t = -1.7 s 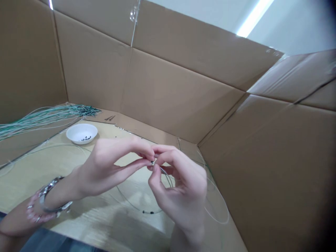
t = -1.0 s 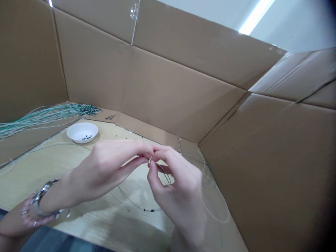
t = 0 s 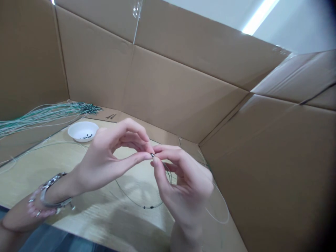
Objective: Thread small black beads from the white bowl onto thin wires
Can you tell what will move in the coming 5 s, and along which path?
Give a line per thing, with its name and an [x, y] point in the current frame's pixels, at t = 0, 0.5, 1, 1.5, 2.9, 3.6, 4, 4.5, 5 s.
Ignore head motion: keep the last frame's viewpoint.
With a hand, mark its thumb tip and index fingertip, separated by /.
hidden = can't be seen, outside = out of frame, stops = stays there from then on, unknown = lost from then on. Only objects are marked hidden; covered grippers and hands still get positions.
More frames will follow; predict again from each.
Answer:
thin green and white wire pair: [138, 204] [136, 204] [135, 206] [128, 213] [134, 206] [135, 209] [135, 209] [137, 207] [135, 208]
small black bead: [152, 155] [151, 151] [152, 152] [153, 153] [152, 150] [153, 153] [152, 153] [151, 150] [150, 147]
left hand: [151, 157]/[151, 143] [150, 153]/[148, 141] [148, 153]/[148, 144] [153, 153]/[144, 136] [151, 150]/[139, 138] [148, 152]/[141, 149] [146, 153]/[148, 154] [148, 149]/[139, 143] [144, 147]/[140, 144]
right hand: [156, 158]/[152, 163] [158, 154]/[154, 157] [158, 153]/[155, 156] [158, 154]/[156, 157] [161, 151]/[157, 157] [162, 153]/[157, 161] [161, 154]/[154, 161] [155, 151]/[153, 158] [152, 148]/[150, 149]

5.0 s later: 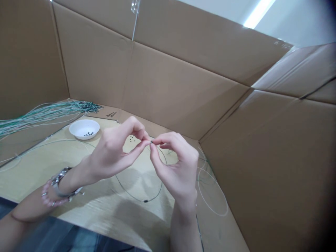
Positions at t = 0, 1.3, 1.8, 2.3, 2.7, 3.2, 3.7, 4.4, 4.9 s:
thin green and white wire pair: [138, 200] [137, 196] [147, 199] [151, 207] [147, 216] [131, 237] [134, 214] [112, 216] [121, 208]
small black bead: hidden hidden hidden hidden [154, 131] [155, 141] [152, 140] [148, 132] [151, 136]
left hand: [146, 142]/[142, 140] [134, 125]/[133, 124] unknown
right hand: [153, 144]/[152, 145] [152, 127]/[153, 132] [167, 131]/[166, 138] [173, 135]/[172, 140] [176, 134]/[172, 139] [158, 148]/[161, 148] [155, 146]/[154, 144] [153, 144]/[154, 136] [154, 144]/[151, 138]

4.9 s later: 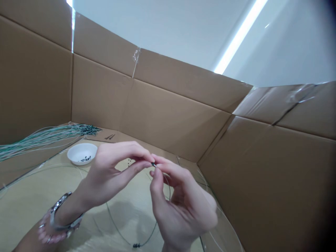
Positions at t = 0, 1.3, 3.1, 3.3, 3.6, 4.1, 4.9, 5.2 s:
thin green and white wire pair: [128, 242] [129, 243] [150, 219] [151, 217] [149, 234] [141, 244] [134, 242] [132, 243]
small black bead: [153, 164] [152, 160] [168, 207] [169, 206] [169, 228] [163, 242] [157, 242] [156, 242]
small black bead: hidden hidden hidden hidden [158, 156] [159, 170] [156, 173] [154, 173]
right hand: [155, 172]/[154, 167] [153, 163]/[150, 161] [172, 147]/[170, 150] [172, 148]/[169, 151] [168, 163]/[168, 167] [162, 177]/[164, 180] [161, 180]/[160, 184] [159, 180]/[158, 185]

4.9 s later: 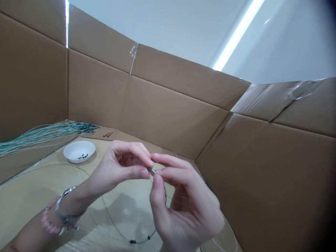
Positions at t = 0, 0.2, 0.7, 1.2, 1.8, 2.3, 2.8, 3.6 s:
thin green and white wire pair: [125, 238] [122, 239] [122, 238] [115, 238] [106, 237] [115, 235] [119, 238] [133, 239]
small black bead: [149, 237] [147, 238] [146, 237] [143, 233] [144, 231] [145, 229] [148, 231] [158, 237]
left hand: [152, 174]/[152, 167] [149, 171]/[149, 165] [150, 176]/[149, 167] [81, 117]/[75, 114] [92, 148]/[91, 144] [95, 150]/[94, 146] [113, 137]/[112, 137] [153, 161]/[151, 160]
right hand: [155, 176]/[153, 180] [153, 176]/[150, 181] [153, 175]/[149, 179] [166, 167]/[168, 168] [165, 161]/[166, 166] [169, 163]/[171, 165] [168, 163]/[169, 167] [161, 176]/[159, 180]

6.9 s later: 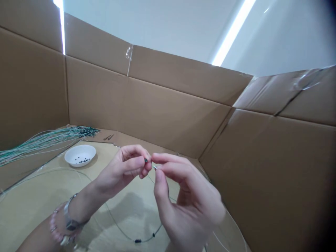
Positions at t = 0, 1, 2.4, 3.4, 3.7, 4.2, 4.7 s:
thin green and white wire pair: [130, 239] [118, 236] [116, 227] [120, 232] [120, 235] [122, 230] [128, 234]
small black bead: [153, 235] [142, 232] [138, 223] [142, 229] [142, 233] [140, 227] [147, 221]
small black bead: [146, 161] [142, 167] [138, 162] hidden hidden [139, 157] hidden
left hand: [147, 157]/[148, 161] [144, 172]/[142, 164] [135, 163]/[136, 159] [127, 170]/[148, 162] [129, 166]/[143, 165] [134, 156]/[137, 156] [128, 141]/[126, 145]
right hand: [156, 171]/[154, 174] [150, 172]/[146, 175] [150, 169]/[143, 168] [147, 170]/[138, 173] [146, 169]/[137, 173] [142, 160]/[138, 160] [148, 159]/[146, 160]

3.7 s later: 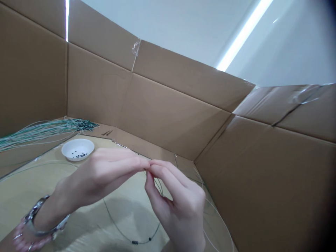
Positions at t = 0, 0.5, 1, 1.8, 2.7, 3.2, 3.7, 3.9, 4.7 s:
thin green and white wire pair: [127, 239] [128, 234] [132, 236] [139, 192] [133, 212] [134, 215] [128, 243] outside [119, 248]
small black bead: [150, 239] [146, 231] [150, 223] hidden hidden hidden hidden hidden hidden
left hand: [134, 167]/[151, 167] [140, 156]/[144, 157] [135, 141]/[133, 145] [87, 100]/[72, 97] [128, 153]/[128, 150] [132, 149]/[130, 148] [155, 161]/[148, 156] [154, 162]/[146, 158] [148, 164]/[145, 153]
right hand: [153, 172]/[144, 175] [149, 161]/[144, 161] [153, 160]/[151, 161] [156, 162]/[157, 162] [151, 141]/[151, 147] [154, 143]/[152, 151] [155, 167]/[156, 172] [154, 170]/[154, 178] [152, 170]/[150, 176]

